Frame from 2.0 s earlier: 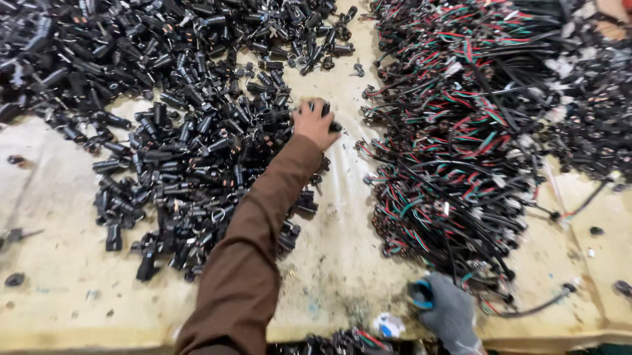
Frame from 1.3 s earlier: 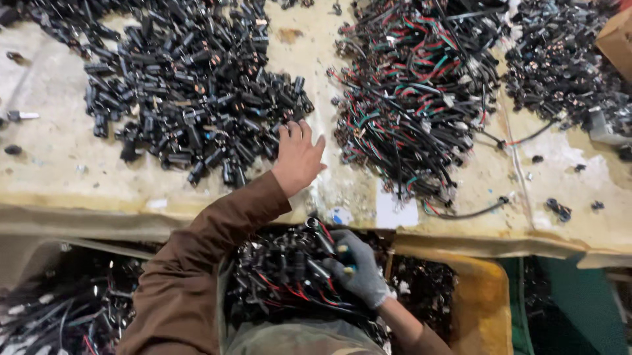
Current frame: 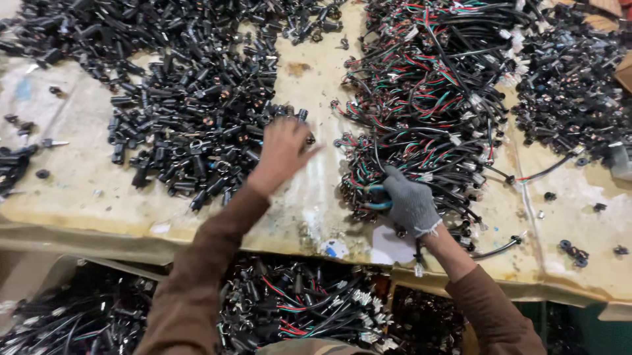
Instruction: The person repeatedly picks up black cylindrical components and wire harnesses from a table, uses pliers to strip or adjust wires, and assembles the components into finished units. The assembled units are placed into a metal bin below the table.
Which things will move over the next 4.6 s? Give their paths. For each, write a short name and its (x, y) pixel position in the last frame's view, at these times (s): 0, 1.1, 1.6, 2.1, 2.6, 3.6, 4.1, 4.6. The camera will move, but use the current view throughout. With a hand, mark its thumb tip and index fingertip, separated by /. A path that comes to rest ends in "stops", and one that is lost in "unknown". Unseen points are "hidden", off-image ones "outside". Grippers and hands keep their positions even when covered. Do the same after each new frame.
blue-handled pliers: (376, 197) (339, 143) (345, 220) (372, 201) (329, 221) (332, 279) (413, 324) (413, 346)
black lock cylinder: hidden (294, 170) (284, 194) (269, 254) (292, 259) (306, 280) (336, 346) (336, 347)
black wire harness: hidden hidden hidden hidden (333, 186) (320, 231) (346, 281) (352, 281)
left hand: (320, 154)/(309, 134) (292, 179)/(292, 164) (271, 185)/(296, 183) (265, 241)/(273, 246) (298, 270)/(307, 252) (314, 300)/(313, 284) outside/(354, 333) outside/(357, 337)
right hand: (374, 199)/(389, 190) (341, 145)/(344, 143) (338, 222)/(340, 214) (365, 201)/(358, 199) (329, 230)/(336, 217) (312, 290)/(311, 272) (425, 343)/(396, 342) (394, 347)/outside

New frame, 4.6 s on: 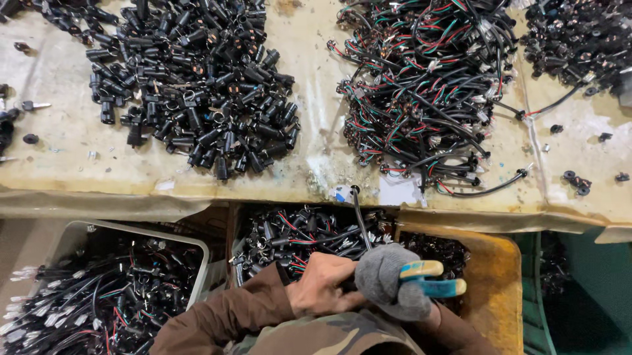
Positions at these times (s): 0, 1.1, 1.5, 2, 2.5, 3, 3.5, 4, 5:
blue-handled pliers: (428, 279) (382, 177) (346, 182) (392, 207) (344, 219) (405, 239) (416, 112) (347, 84) (420, 105)
black lock cylinder: hidden hidden (292, 187) (307, 198) (318, 233) (344, 274) (297, 270) hidden hidden
black wire harness: hidden hidden hidden (375, 130) (320, 174) (380, 211) (343, 269) (334, 258) hidden
left hand: (364, 296)/(369, 274) (280, 157)/(267, 148) (316, 192)/(303, 182) (314, 206)/(323, 202) (331, 248)/(322, 234) (355, 284)/(348, 268) (312, 287)/(332, 280) (310, 280)/(329, 244) (370, 121)/(380, 108)
right hand: (410, 281)/(395, 290) (388, 180)/(386, 168) (350, 195)/(348, 173) (352, 205)/(362, 196) (320, 233)/(322, 222) (405, 248)/(385, 264) (385, 122)/(392, 137) (326, 99)/(349, 93) (391, 104)/(400, 105)

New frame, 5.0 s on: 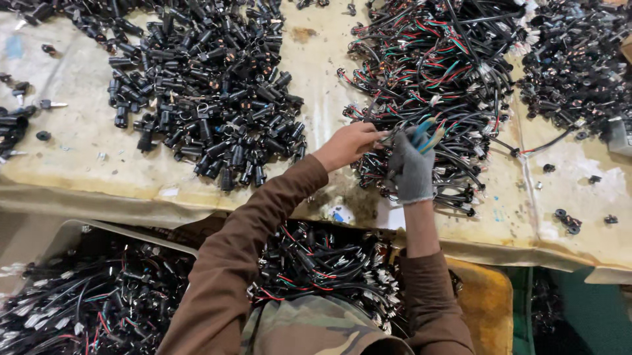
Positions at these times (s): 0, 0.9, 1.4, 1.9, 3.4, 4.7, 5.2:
blue-handled pliers: (425, 136) (332, 189) (324, 189) (343, 248) (356, 186) (332, 181) (332, 181)
black lock cylinder: hidden (295, 152) (306, 183) (318, 248) hidden hidden hidden
black lock cylinder: hidden hidden hidden hidden hidden (264, 168) (286, 215)
left hand: (376, 148)/(386, 136) (305, 165)/(291, 157) (302, 185)/(315, 179) (331, 261)/(332, 246) (280, 221)/(270, 205) (276, 176)/(260, 162) (304, 222)/(284, 205)
right hand: (397, 134)/(406, 135) (332, 197)/(340, 187) (328, 194)/(329, 186) (343, 246)/(343, 230) (365, 194)/(366, 182) (371, 194)/(388, 172) unknown

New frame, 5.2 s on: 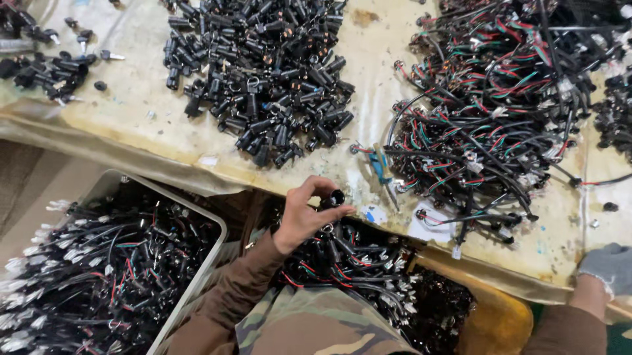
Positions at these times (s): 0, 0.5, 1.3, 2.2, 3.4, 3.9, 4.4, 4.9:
black lock cylinder: (334, 199) (329, 205) (327, 214) (332, 213) (352, 234) (345, 224) (287, 204) (299, 212)
small black switch caps: hidden hidden (367, 216) hidden hidden hidden hidden outside
left hand: (350, 210)/(333, 189) (346, 217)/(330, 196) (342, 225)/(332, 203) (344, 227)/(341, 200) (353, 249)/(364, 217) (352, 236)/(348, 209) (275, 196)/(292, 201) (302, 212)/(309, 213)

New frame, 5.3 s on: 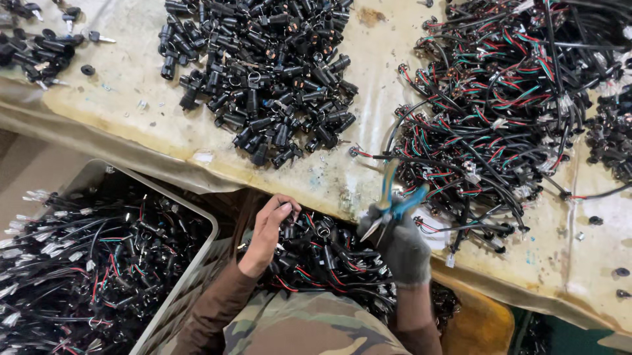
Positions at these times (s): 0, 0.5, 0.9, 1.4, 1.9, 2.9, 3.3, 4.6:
blue-handled pliers: (393, 207) (408, 199) (373, 201) (377, 199) (386, 195) (386, 195) (386, 195) (439, 177)
black lock cylinder: (289, 213) (293, 213) (298, 212) (324, 218) (322, 214) (335, 237) (340, 238) hidden
black wire harness: (401, 159) (401, 159) (401, 159) (400, 158) (413, 160) (382, 193) (392, 193) hidden
left hand: (288, 208)/(297, 211) (293, 210)/(302, 214) (314, 220)/(310, 210) (342, 225)/(337, 218) (339, 222)/(338, 214) (345, 253)/(343, 238) (345, 256)/(340, 237) (315, 295)/(360, 285)
right hand: (396, 214)/(383, 203) (418, 198)/(394, 193) (364, 200)/(377, 198) (349, 153)/(354, 150) (360, 163)/(364, 151) (352, 243)/(356, 234) (356, 248)/(359, 234) (417, 166)/(427, 161)

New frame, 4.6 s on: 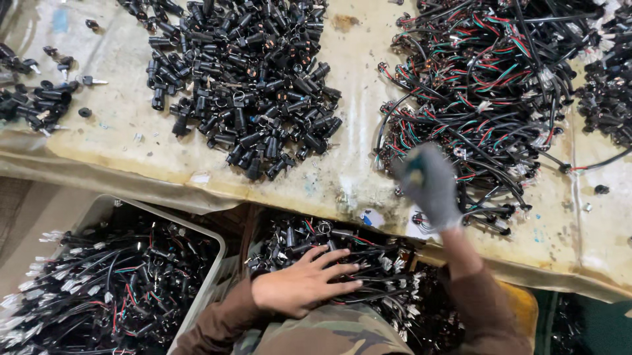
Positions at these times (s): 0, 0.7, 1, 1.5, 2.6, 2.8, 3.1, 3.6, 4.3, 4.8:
blue-handled pliers: (414, 172) (370, 97) (381, 99) (386, 146) (367, 237) (367, 225) (367, 254) (413, 237) (406, 187) (360, 177)
black lock cylinder: hidden hidden hidden (337, 124) (344, 234) (342, 223) (343, 257) (364, 286) hidden hidden
black wire harness: hidden hidden hidden hidden (378, 177) (367, 178) (354, 198) (377, 217) (372, 252) hidden
left hand: (317, 302)/(360, 287) (324, 295)/(356, 278) (331, 286)/(354, 266) (340, 136)/(333, 125) (353, 250)/(359, 233) (350, 244)/(348, 227) (351, 274)/(356, 255) (372, 300)/(370, 278) (336, 301)/(345, 287) (316, 155)/(310, 154)
right hand: (403, 163)/(412, 157) (387, 104)/(389, 98) (391, 108)/(397, 102) (379, 153)/(383, 151) (371, 243)/(364, 225) (345, 216)/(355, 204) (359, 266)/(353, 252) (454, 256)/(413, 267) (384, 185)/(389, 207) (356, 169)/(366, 163)

